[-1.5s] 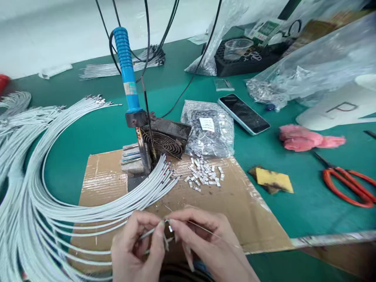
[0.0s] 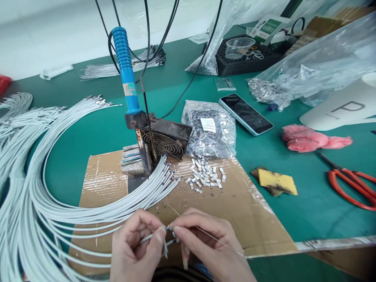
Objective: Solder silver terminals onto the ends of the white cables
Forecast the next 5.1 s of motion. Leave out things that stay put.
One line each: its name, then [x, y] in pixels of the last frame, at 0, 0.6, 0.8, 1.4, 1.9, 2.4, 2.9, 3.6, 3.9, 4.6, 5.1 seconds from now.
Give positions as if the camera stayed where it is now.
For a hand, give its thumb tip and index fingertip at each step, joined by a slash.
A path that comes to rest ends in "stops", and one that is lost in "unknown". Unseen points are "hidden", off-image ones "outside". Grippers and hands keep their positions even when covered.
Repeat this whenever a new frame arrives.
thin solder wire: [206, 233] [212, 230] [211, 230] [209, 232] [206, 230] [201, 223] [186, 212] [186, 199] stops
white cable: [148, 237] [148, 237] [149, 236] [149, 233] [150, 231] [143, 215] [138, 201] [136, 194] [134, 191] stops
small silver terminal: [171, 228] [176, 226] [175, 226] [172, 224] [172, 221] [166, 203] [158, 188] [155, 181] [154, 180] stops
left hand: [174, 228]/[161, 235] [172, 227]/[163, 234] [171, 226]/[165, 236] [169, 225]/[166, 234] [169, 222]/[166, 231] [160, 206]/[156, 212] [154, 192]/[151, 197] [149, 185]/[147, 190] [146, 182]/[145, 186] stops
right hand: [170, 228]/[169, 234] [177, 218]/[177, 226] [174, 220]/[171, 229] [172, 220]/[168, 224] [173, 216]/[167, 217] [191, 203]/[186, 210] [173, 197]/[179, 212] [169, 185]/[175, 197] [167, 183]/[173, 196] stops

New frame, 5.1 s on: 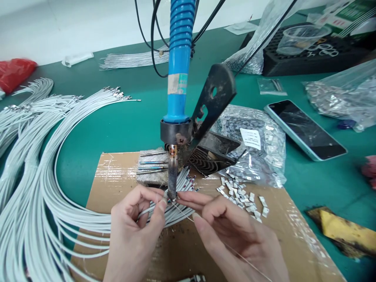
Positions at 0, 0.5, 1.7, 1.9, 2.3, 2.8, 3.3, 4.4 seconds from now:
thin solder wire: [222, 243] [221, 244] [222, 245] [221, 244] [221, 243] [219, 241] [219, 244] [231, 252]
white cable: [147, 211] [146, 211] [147, 212] [147, 212] [147, 213] [147, 213] [148, 214] [150, 220]
left hand: [165, 201]/[164, 206] [161, 199]/[163, 207] [164, 201]/[164, 210] [164, 203]/[165, 210] [165, 201]/[164, 211] [165, 203]/[164, 211] [168, 205]/[166, 212] [169, 210]/[167, 218]
right hand: [193, 212]/[202, 235] [193, 212]/[202, 236] [189, 213]/[197, 233] [189, 213]/[198, 233] [188, 211]/[195, 230] [188, 214]/[195, 233] [187, 214]/[194, 232] [196, 208]/[197, 220]

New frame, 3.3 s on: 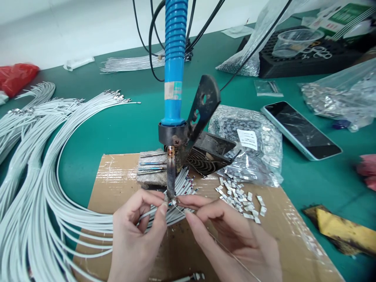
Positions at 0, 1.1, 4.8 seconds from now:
thin solder wire: [216, 240] [228, 248] outside
small silver terminal: [174, 202] [176, 206] outside
right hand: [186, 213]/[192, 230] [194, 207]/[196, 219] outside

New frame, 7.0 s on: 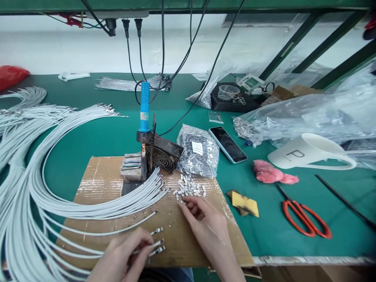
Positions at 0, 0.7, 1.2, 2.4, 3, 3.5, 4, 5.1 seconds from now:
thin solder wire: [200, 213] [178, 229] [175, 235] [178, 251] [184, 247] [184, 246] [190, 234] [185, 253]
white cable: hidden [131, 228] [130, 239] [129, 249] [128, 249] [127, 252] [125, 249] [127, 257]
small silver terminal: [180, 201] [152, 222] [149, 228] [152, 235] [151, 238] [151, 239] [168, 222] [149, 255]
right hand: [182, 201]/[182, 202] [156, 222]/[152, 223] [150, 226]/[144, 226] [162, 232]/[150, 233] [153, 237]/[145, 241] [155, 236]/[148, 238] [165, 220]/[160, 227] [149, 251]/[144, 266]

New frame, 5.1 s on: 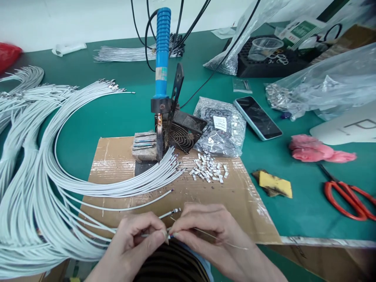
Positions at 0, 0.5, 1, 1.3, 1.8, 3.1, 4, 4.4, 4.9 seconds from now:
thin solder wire: [211, 236] [210, 227] [189, 232] [195, 226] [202, 226] [209, 213] [201, 224] [220, 212] [199, 211]
white cable: [147, 235] [147, 229] [147, 229] [146, 224] [147, 225] [145, 224] [145, 221] [147, 219] [147, 215]
small silver terminal: [170, 234] [170, 222] [165, 213] [166, 212] [169, 213] [177, 208] [173, 208] [190, 197] [168, 204]
left hand: [167, 230]/[164, 250] [164, 217]/[159, 234] [160, 209]/[161, 219] [169, 209]/[160, 216] [170, 212]/[161, 218] [163, 211]/[157, 217] [166, 208]/[158, 215] [166, 206]/[157, 213] [164, 206]/[159, 211]
right hand: [171, 231]/[166, 244] [172, 221]/[166, 227] [167, 214]/[161, 218] [170, 215]/[163, 213] [172, 214]/[166, 216] [182, 202]/[179, 205] [175, 207]/[168, 205] [189, 191]/[188, 195] [169, 199]/[165, 201]

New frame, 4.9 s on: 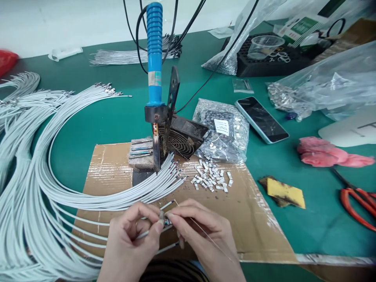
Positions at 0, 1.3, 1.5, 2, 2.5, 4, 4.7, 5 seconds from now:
thin solder wire: [203, 231] [203, 230] [205, 224] [197, 212] [196, 205] [194, 198] stops
white cable: [145, 234] [147, 225] [145, 216] [141, 200] [141, 189] [139, 184] stops
small silver terminal: [167, 222] [175, 217] [170, 206] [162, 190] [161, 179] [160, 174] stops
left hand: [164, 223]/[158, 229] [167, 221]/[161, 225] [164, 210]/[159, 216] [158, 193]/[154, 198] [158, 181]/[155, 185] [156, 175]/[154, 179] stops
right hand: [169, 216]/[165, 218] [182, 210]/[168, 206] [197, 200]/[184, 190] [179, 195]/[184, 208] [172, 185]/[175, 198] [169, 181]/[173, 191] stops

